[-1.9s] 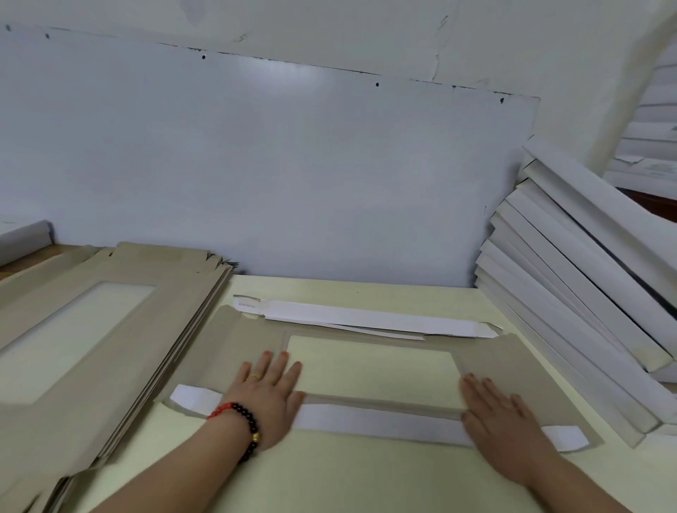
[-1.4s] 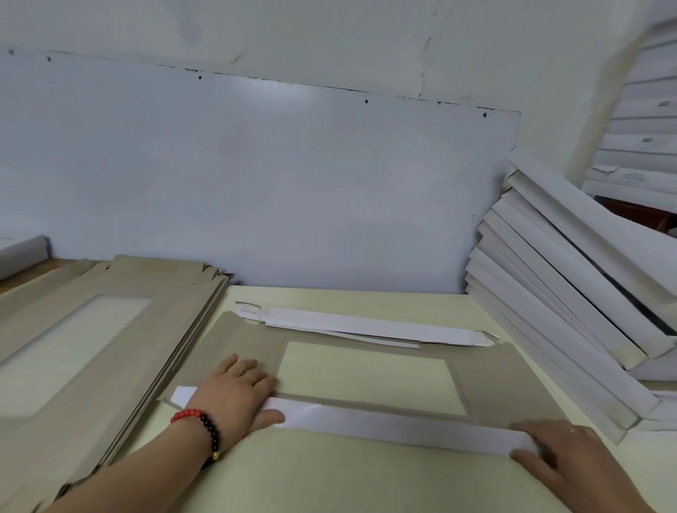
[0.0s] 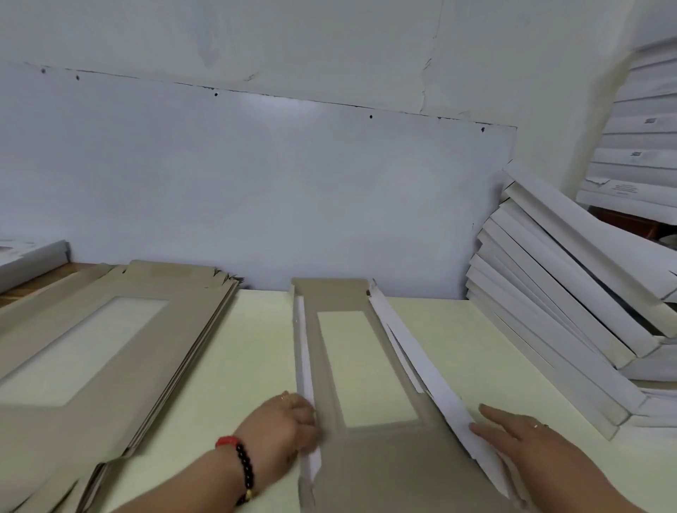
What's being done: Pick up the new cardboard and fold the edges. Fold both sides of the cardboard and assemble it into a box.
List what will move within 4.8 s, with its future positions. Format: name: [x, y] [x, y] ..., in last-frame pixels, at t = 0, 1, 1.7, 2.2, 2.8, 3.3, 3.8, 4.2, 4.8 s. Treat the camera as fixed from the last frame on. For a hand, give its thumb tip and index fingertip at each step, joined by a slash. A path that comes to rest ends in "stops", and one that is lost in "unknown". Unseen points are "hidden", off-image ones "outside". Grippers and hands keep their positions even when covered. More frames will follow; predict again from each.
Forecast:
left hand: [287, 454]/[303, 457] [272, 443]/[295, 444] [289, 455]/[305, 459] [290, 467]/[305, 470] [296, 508]/[301, 478] [296, 484]/[286, 475] [313, 471]/[303, 458] [326, 453]/[311, 440] [321, 438]/[311, 444]
right hand: [488, 462]/[456, 419] outside/[453, 469] [501, 484]/[460, 477] [488, 471]/[467, 482] [490, 490]/[471, 484] [497, 470]/[471, 486] [480, 470]/[452, 481] [461, 503]/[461, 471] [454, 451]/[442, 452]

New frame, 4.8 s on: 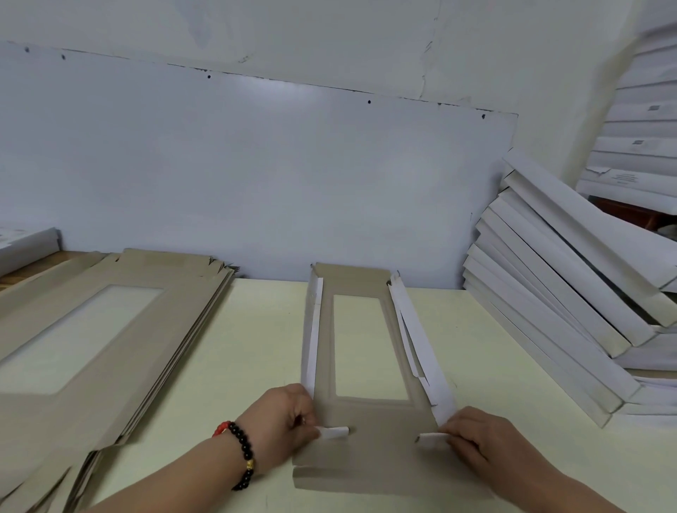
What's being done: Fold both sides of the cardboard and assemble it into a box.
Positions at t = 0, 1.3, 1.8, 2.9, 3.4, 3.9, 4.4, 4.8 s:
left hand: [316, 426]/[307, 431] [286, 461]/[321, 423] [312, 416]/[303, 420] [322, 411]/[316, 417] [306, 461]/[310, 449] [332, 415]/[339, 415] [314, 412]/[317, 414] [312, 454]/[315, 442]
right hand: [449, 439]/[437, 439] [475, 483]/[439, 423] [453, 445]/[443, 437] [439, 433]/[440, 437] [443, 466]/[454, 455] [369, 465]/[381, 447] [424, 470]/[435, 449] [398, 460]/[410, 445]

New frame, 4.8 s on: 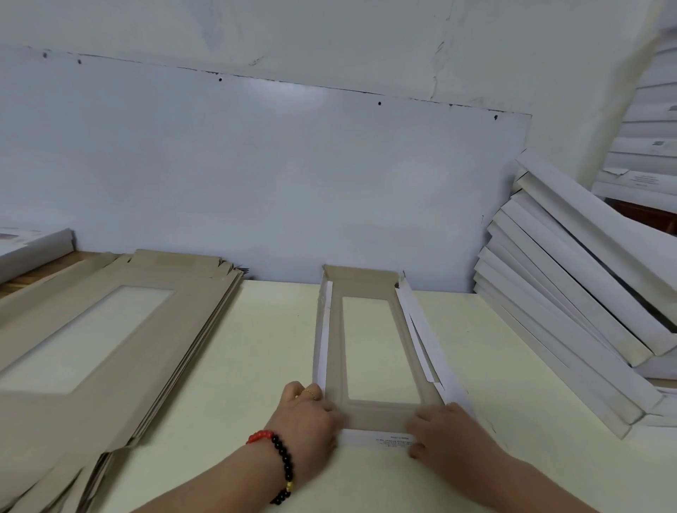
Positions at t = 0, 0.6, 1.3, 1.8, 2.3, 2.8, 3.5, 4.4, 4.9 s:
windowed cardboard box blank: [376, 346] [373, 346] [374, 345] [373, 345] [371, 343] [369, 344] [371, 345] [359, 343] [364, 340]
left hand: [322, 460]/[324, 448] [318, 408]/[329, 408] [318, 413]/[327, 408] [319, 429]/[320, 430] [317, 430]/[319, 428] [319, 427]/[326, 422] [315, 425]/[336, 416] [297, 417]/[298, 408] [401, 396]/[406, 393]
right hand: [409, 467]/[421, 452] [396, 435]/[360, 424] [339, 435]/[325, 416] [337, 416]/[341, 424] [334, 397]/[324, 399] [333, 395]/[321, 397] [322, 399]/[306, 387] [427, 454]/[429, 437] [431, 471]/[443, 455]

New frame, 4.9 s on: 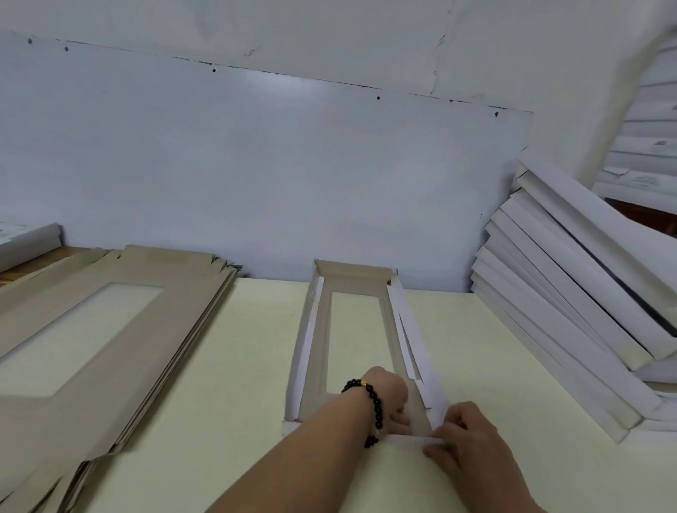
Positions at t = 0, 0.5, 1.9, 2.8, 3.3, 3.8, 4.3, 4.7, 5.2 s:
windowed cardboard box blank: [360, 342] [359, 342] [353, 342] [355, 355] [380, 364] [389, 363] [388, 362] [380, 357] [370, 354]
left hand: [397, 399]/[402, 398] [423, 407]/[427, 402] [429, 433]/[429, 429] [381, 470]/[370, 444] [268, 449]/[267, 430] [346, 409]/[369, 364] [362, 402]/[364, 396] [366, 429]/[368, 426] [321, 403]/[334, 403]
right hand: [427, 477]/[439, 461] [429, 460]/[437, 450] [440, 445]/[435, 416] [382, 432]/[377, 431] [435, 399]/[430, 399] [435, 411]/[430, 411] [406, 452]/[426, 452] [367, 441]/[379, 455] [474, 389]/[479, 392]

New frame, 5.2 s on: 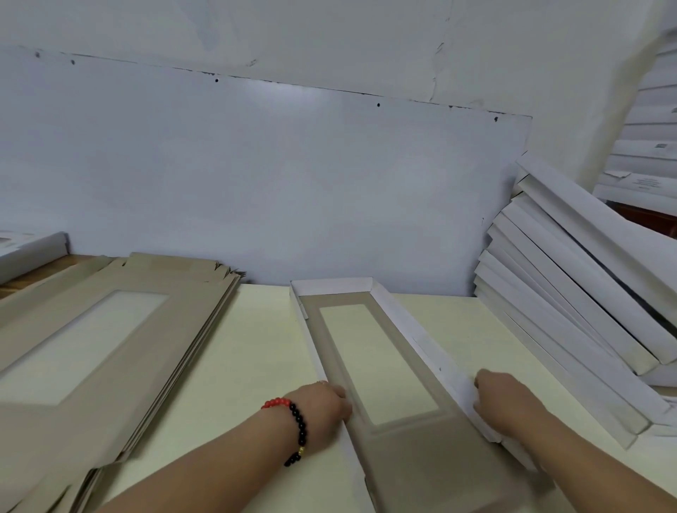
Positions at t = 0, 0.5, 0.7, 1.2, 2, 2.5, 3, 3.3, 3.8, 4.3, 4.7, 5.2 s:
left hand: [325, 410]/[339, 409] [314, 430]/[339, 435] [295, 447]/[312, 443] [285, 480]/[313, 444] [310, 467]/[307, 464] [293, 471]/[306, 472] [295, 460]/[314, 471] [294, 449]/[310, 469] [306, 455]/[321, 471] [332, 431]/[341, 402] [298, 425]/[324, 416] [321, 422]/[317, 427]
right hand: [478, 395]/[484, 397] [471, 416]/[457, 384] [460, 418]/[452, 426] [515, 497]/[461, 462] outside/[463, 507] [494, 485]/[487, 498] outside/[462, 506] outside/[458, 493] [435, 500]/[415, 439] [462, 506]/[420, 443] [484, 492]/[469, 459] [448, 426]/[450, 429]

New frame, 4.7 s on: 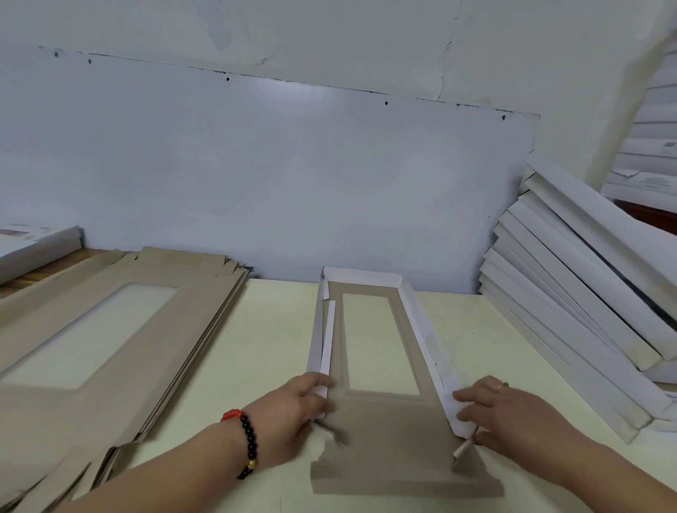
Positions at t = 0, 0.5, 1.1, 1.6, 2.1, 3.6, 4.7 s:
left hand: [305, 413]/[330, 405] [328, 411]/[323, 415] [338, 402]/[327, 407] [338, 398]/[337, 403] [336, 404]/[327, 411] [334, 390]/[337, 366] [336, 381]/[337, 345]
right hand: [486, 480]/[471, 448] [452, 417]/[453, 420] [452, 416]/[447, 421] [453, 415]/[449, 418] [489, 446]/[439, 418] [458, 400]/[458, 382] [464, 399]/[456, 373]

